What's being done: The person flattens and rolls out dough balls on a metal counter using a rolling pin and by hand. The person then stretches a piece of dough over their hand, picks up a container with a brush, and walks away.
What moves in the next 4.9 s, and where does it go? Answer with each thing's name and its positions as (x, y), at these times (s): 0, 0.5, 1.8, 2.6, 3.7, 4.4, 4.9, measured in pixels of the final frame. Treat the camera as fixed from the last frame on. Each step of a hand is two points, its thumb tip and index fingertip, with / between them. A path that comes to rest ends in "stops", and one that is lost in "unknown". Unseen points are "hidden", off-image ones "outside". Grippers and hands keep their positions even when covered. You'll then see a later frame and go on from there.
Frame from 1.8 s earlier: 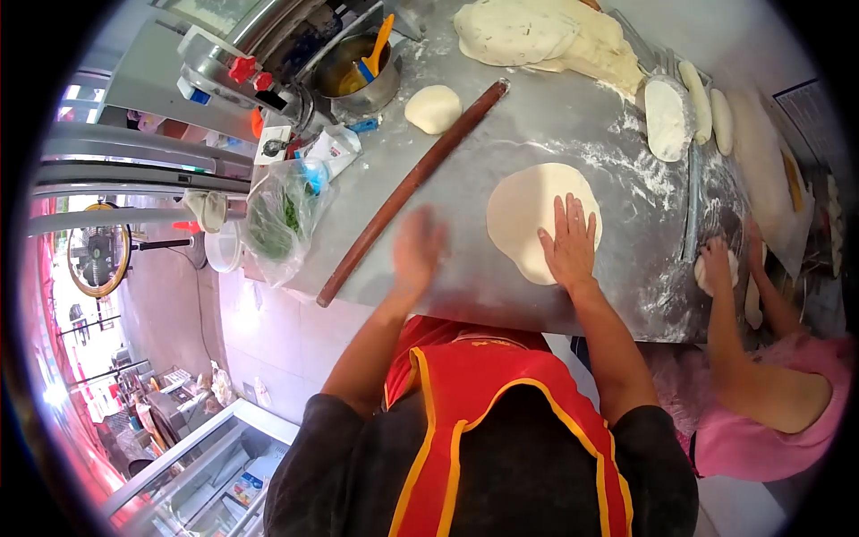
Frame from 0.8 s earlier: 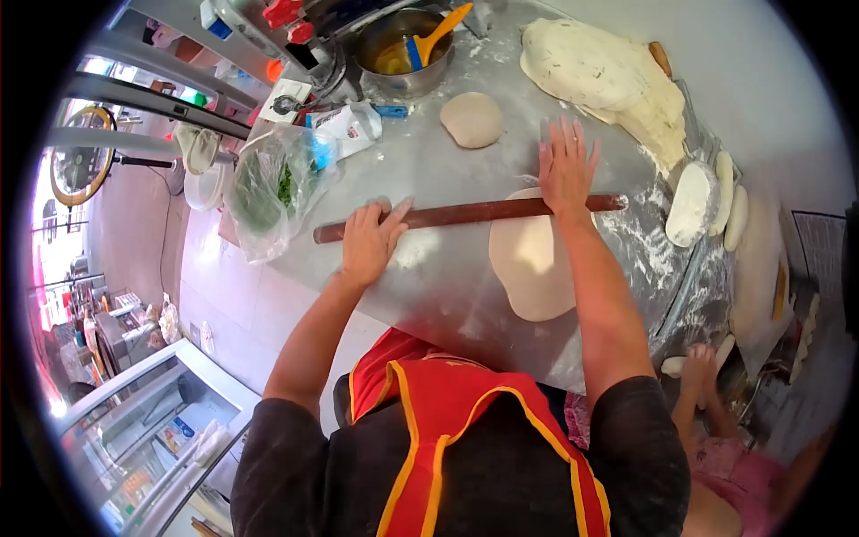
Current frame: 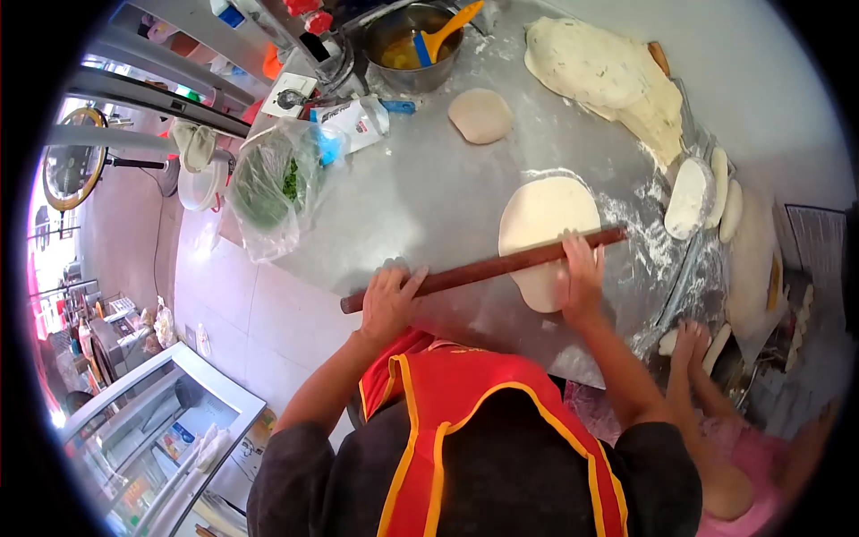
long wooden rolling pin: (486, 268) (501, 306) (524, 280) (425, 205) hidden (417, 215) (417, 215)
flat round dough sheet: (548, 239) (548, 239) (548, 239) (549, 243) (605, 64) stops
dough ball, rolled into a sheet: (481, 115) (481, 115) (481, 115) (481, 115) (481, 115) (515, 95) (589, 193)
left hand: (418, 295)/(426, 268) (429, 316)/(434, 297) (565, 270)/(588, 245) (382, 275)/(367, 264) (552, 68)/(553, 75) (517, 102)/(502, 91) (566, 224)/(563, 200)
right hand: (562, 259)/(568, 229) (586, 323)/(592, 301) (504, 382)/(516, 382) (593, 247)/(607, 247) (655, 270)/(672, 261) (603, 275)/(623, 252) (578, 221)/(591, 200)

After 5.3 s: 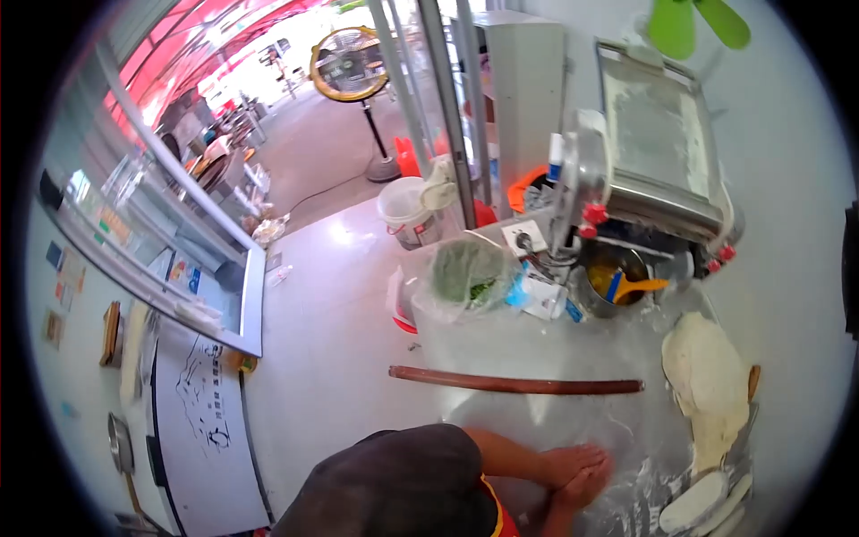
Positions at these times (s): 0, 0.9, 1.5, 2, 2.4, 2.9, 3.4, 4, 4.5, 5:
long wooden rolling pin: (515, 385) (522, 392) (522, 463) (582, 431) (537, 457) (524, 455) (567, 432) (520, 460) (546, 448) (511, 463)
dough ball, rolled into a sheet: (618, 465) (589, 483) (588, 471) (588, 471) (583, 470) (563, 458) (589, 451) (589, 451) (589, 451) (531, 443)
left hand: (580, 482)/(601, 461) (509, 401)/(511, 390) (500, 434)/(519, 418) (605, 383)/(622, 357) (516, 428)/(529, 424) (504, 428)/(516, 425) (585, 391)/(600, 366) (503, 443)/(524, 413) (539, 428)/(557, 403) (490, 443)/(500, 440)
right hand: (586, 466)/(607, 454) (592, 480)/(606, 484) (553, 532)/(578, 528) (650, 473)/(672, 468) (591, 477)/(608, 475) (575, 473)/(582, 480) (637, 461)/(658, 454) (548, 516)/(577, 512) (575, 505)/(601, 499) (548, 425)/(559, 424)

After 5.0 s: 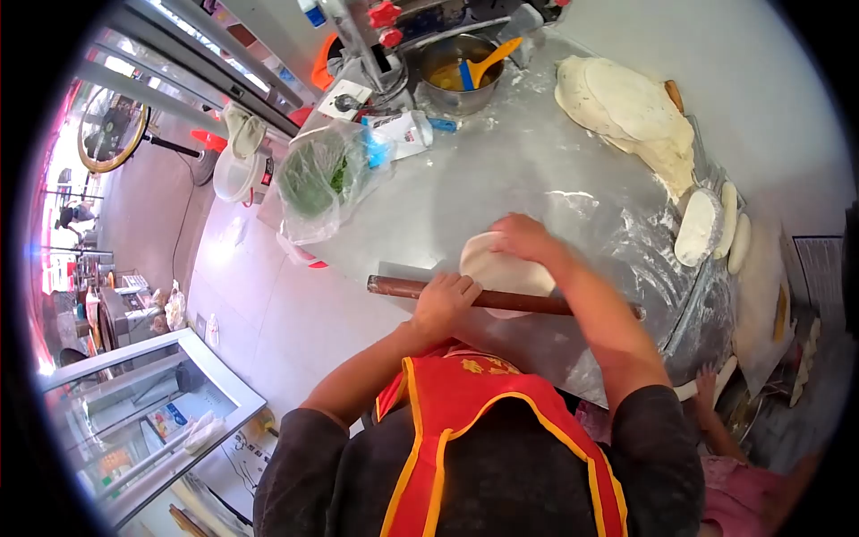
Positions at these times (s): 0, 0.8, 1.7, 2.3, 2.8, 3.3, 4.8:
long wooden rolling pin: (505, 301) (531, 216) (494, 297) (525, 249) (517, 267) (516, 309) (503, 271)
dough ball, rolled into a sheet: (506, 271) (544, 235) (514, 258) (564, 241) (564, 241) (560, 244) (532, 219)
left hand: (469, 302)/(475, 292) (519, 168)/(512, 133) (455, 295)/(460, 288) (497, 224)/(494, 188) (478, 261)/(485, 233) (471, 317)/(480, 298) (471, 272)/(481, 254)
right hand: (506, 242)/(516, 233) (616, 210)/(631, 192) (496, 224)/(502, 212) (615, 257)/(630, 240) (588, 297)/(610, 280) (581, 243)/(582, 236) (566, 282)/(578, 255)

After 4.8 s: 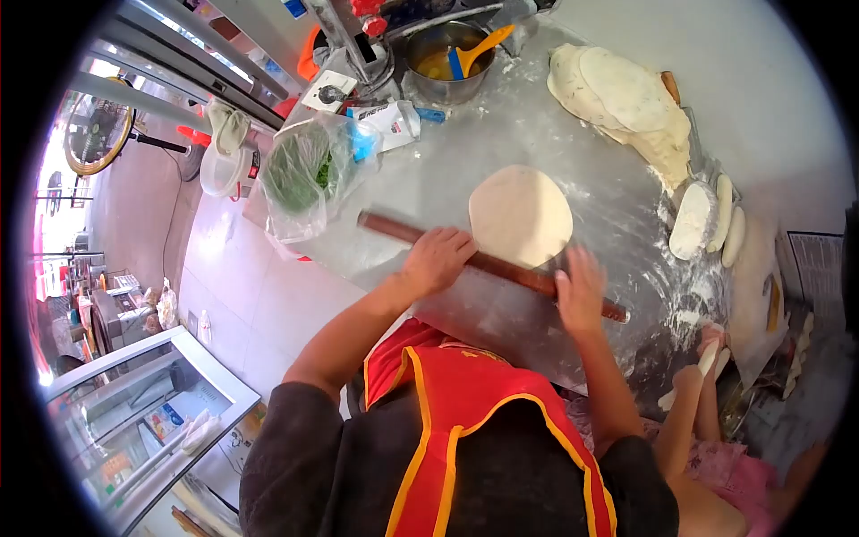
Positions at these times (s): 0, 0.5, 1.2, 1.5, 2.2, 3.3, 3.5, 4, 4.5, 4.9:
long wooden rolling pin: (494, 266) (536, 184) (509, 220) (511, 239) (498, 274) (505, 302) (526, 309) (559, 292) (603, 218) (581, 265)
dough ball, rolled into a sheet: (521, 216) (521, 216) (521, 216) (521, 216) (521, 216) (570, 244) (578, 247) (583, 257) stops
left hand: (461, 267)/(471, 248) (508, 131)/(498, 116) (487, 190)/(481, 157) (480, 225)/(476, 191) (442, 269)/(443, 247) (447, 304)/(449, 289) (458, 301)/(463, 288) (489, 272)/(502, 256) (575, 158)/(581, 125) (521, 260)/(528, 223)
right hand: (558, 277)/(571, 249) (617, 191)/(634, 176) (591, 249)/(604, 230) (583, 279)/(595, 257) (559, 250)/(575, 227) (611, 269)/(611, 266) (601, 262)/(615, 243) (623, 326)/(632, 315) (665, 227)/(683, 215) (616, 310)/(637, 294)

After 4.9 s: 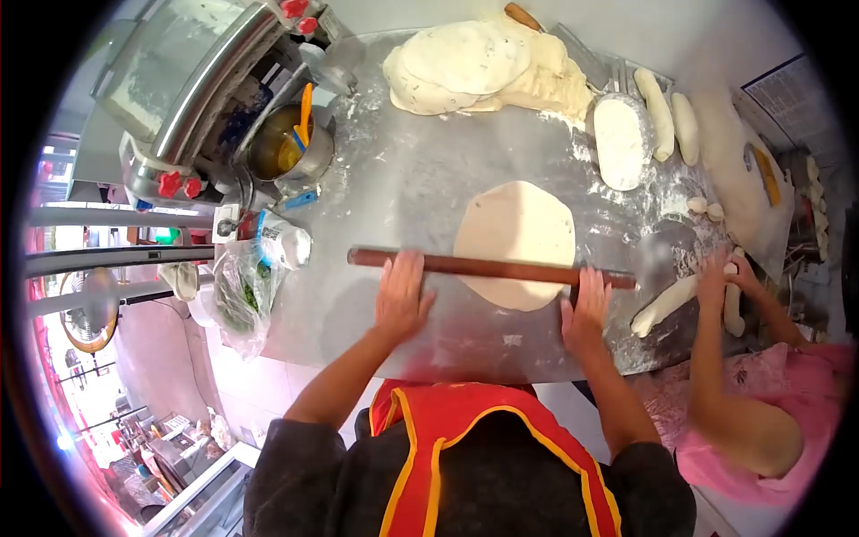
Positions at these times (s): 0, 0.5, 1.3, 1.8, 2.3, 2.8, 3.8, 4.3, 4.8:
long wooden rolling pin: (493, 268) (485, 293) (605, 248) (595, 225) (595, 225) (602, 237) (389, 297) (443, 322) (492, 338)
dough ball, rolled into a sheet: (515, 243) (515, 243) (514, 249) (513, 255) (431, 203) (467, 259) (476, 255) stops
left hand: (434, 292)/(421, 255) (423, 292)/(425, 264) (495, 215)/(493, 223) (500, 239)/(502, 242) (408, 271)/(419, 253) (500, 316)/(503, 280) (344, 390)/(331, 387) (391, 408)/(376, 406) (446, 417)/(430, 411)
right hand: (569, 287)/(584, 260) (573, 326)/(582, 306) (609, 310)/(628, 291) (544, 216)/(548, 211) (497, 218)/(488, 214) (605, 285)/(620, 276) (368, 214)/(362, 184) (409, 255)/(402, 222) (517, 313)/(511, 284)

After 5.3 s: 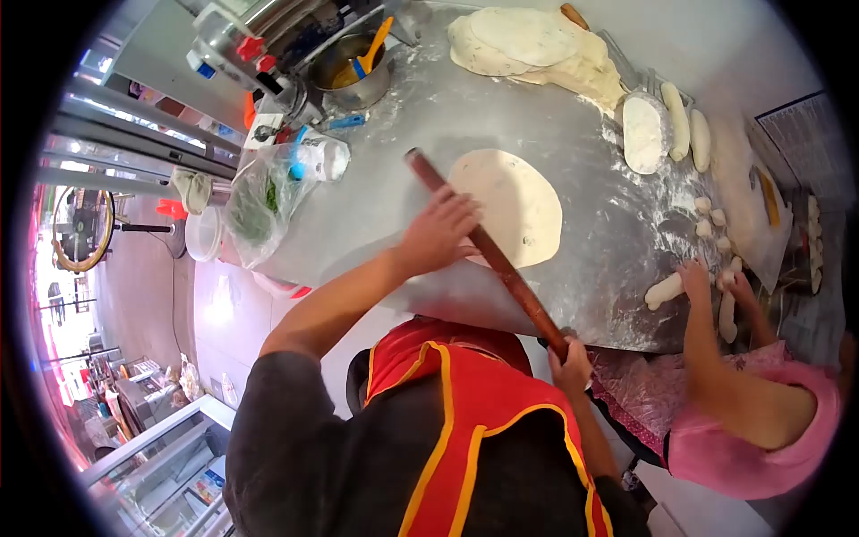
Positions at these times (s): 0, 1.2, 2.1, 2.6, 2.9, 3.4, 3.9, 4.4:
long wooden rolling pin: (497, 258) (480, 266) (362, 191) (341, 198) stops
dough ball, rolled into a sheet: (506, 208) (506, 208) (513, 209) (376, 166) (495, 22) (504, 43) (514, 45) (515, 42)
left hand: (472, 247)/(477, 216) (470, 236)/(478, 203) (340, 227)/(326, 207) (400, 137)/(396, 139) (521, 18)/(502, 2) (470, 45)/(469, 54) (489, 61)/(476, 63) (501, 39)/(492, 35)
right hand: (550, 350)/(565, 339) (518, 370)/(532, 363) (548, 215)/(555, 210) (469, 205)/(471, 188) (547, 151)/(546, 144) (536, 22)/(535, 15) (570, 41)/(579, 31) (548, 26)/(565, 23)

